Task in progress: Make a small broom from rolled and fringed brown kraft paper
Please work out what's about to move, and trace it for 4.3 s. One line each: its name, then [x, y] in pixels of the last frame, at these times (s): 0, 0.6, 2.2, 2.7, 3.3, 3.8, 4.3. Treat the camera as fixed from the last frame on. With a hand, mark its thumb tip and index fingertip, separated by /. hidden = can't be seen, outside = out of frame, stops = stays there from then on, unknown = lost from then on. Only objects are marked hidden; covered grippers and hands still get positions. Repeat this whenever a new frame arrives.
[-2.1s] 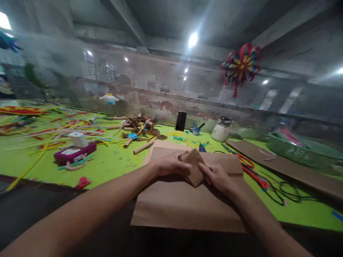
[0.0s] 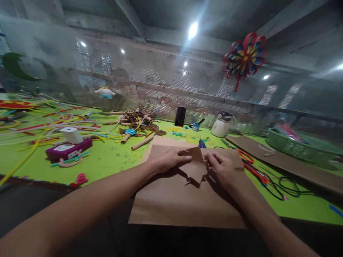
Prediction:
small kraft paper rectangle: [197, 166] [212, 156] hidden hidden [222, 160] [188, 156] [190, 158]
small kraft paper rectangle: [185, 172] [195, 173] [192, 169] [191, 169] [189, 169] [191, 163] [191, 163]
left hand: [193, 159]/[196, 160] [193, 164]/[198, 159] [187, 162]/[193, 160] [186, 162]/[193, 161] [193, 159]/[193, 145] [185, 148]/[182, 151] [187, 148]/[187, 150]
right hand: [207, 156]/[203, 159] [217, 151]/[215, 155] unknown

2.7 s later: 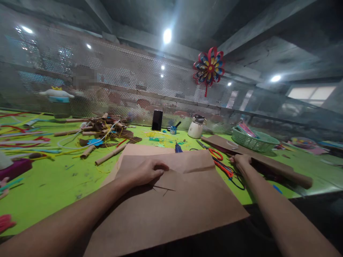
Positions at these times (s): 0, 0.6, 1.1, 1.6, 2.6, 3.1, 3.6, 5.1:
small kraft paper rectangle: hidden [195, 165] [162, 166] [164, 169] [168, 171] [170, 172] [170, 175] [165, 178]
left hand: [161, 173]/[169, 170] [167, 169]/[167, 153] [159, 158]/[157, 161] [161, 158]/[162, 160] [165, 161]/[162, 160] [165, 161]/[164, 161] [163, 162]/[163, 162] [166, 164]/[165, 170]

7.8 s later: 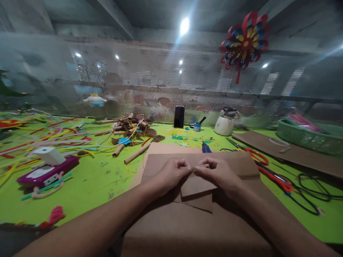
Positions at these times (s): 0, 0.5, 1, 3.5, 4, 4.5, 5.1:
small kraft paper rectangle: [196, 184] [198, 183] [197, 181] [201, 165] [200, 166] [199, 169] [196, 173]
small kraft paper rectangle: [197, 203] [197, 203] [197, 203] [139, 139] [129, 171] [132, 172] [132, 172]
left hand: [194, 169]/[189, 174] [195, 169]/[189, 175] [194, 170]/[188, 175] [136, 136]/[138, 128] [146, 154]/[148, 150] [137, 140]/[139, 141] [191, 152]/[198, 148]
right hand: [196, 167]/[201, 170] [198, 165]/[204, 174] [201, 162]/[201, 171] [208, 155]/[207, 161] [208, 157]/[208, 163] [208, 157]/[211, 166] [203, 158]/[210, 168]

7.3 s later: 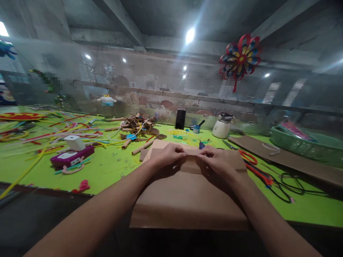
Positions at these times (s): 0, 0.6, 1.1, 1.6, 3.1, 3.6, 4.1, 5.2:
small kraft paper rectangle: [192, 163] [196, 155] [186, 159] [187, 163] hidden [175, 152] stops
large kraft paper sheet: [192, 189] [192, 189] [192, 189] [192, 189] hidden hidden [301, 164] [301, 164]
red and yellow scissors: [246, 157] [246, 157] [246, 157] [246, 157] [246, 157] [246, 157] hidden [273, 157]
left hand: [186, 157]/[184, 162] [185, 150]/[188, 152] [182, 152]/[181, 154] [177, 161]/[177, 161] unknown
right hand: [200, 156]/[200, 159] [206, 150]/[203, 154] [195, 156]/[198, 159] [205, 160]/[204, 162] unknown

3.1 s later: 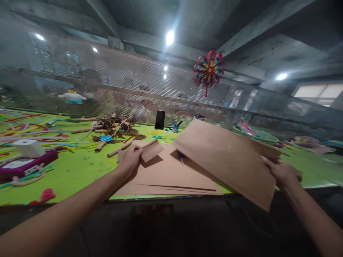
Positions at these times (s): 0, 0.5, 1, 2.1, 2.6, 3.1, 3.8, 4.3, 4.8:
small kraft paper rectangle: hidden [153, 152] [153, 152] [154, 154] [158, 155] [162, 165] [166, 170] [170, 172] [170, 172]
red and yellow scissors: [212, 152] [212, 152] hidden [231, 151] [235, 155] stops

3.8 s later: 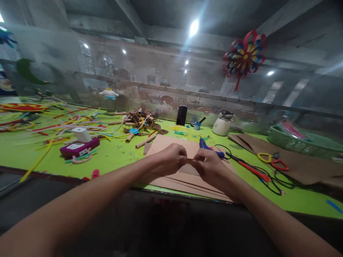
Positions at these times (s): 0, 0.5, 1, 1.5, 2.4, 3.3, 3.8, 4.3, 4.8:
left hand: [184, 159]/[185, 160] [189, 175]/[188, 176] [188, 171]/[185, 174] [186, 169]/[184, 172] [190, 170]/[189, 175] [187, 175]/[191, 176] [185, 175]/[182, 179] [188, 173]/[185, 176] [185, 164]/[187, 167]
right hand: [196, 161]/[197, 165] [200, 176]/[202, 182] [201, 175]/[202, 178] [201, 173]/[203, 177] [201, 173]/[200, 176] [204, 179]/[198, 180] [208, 181]/[204, 185] [200, 179]/[202, 183] [205, 167]/[203, 170]

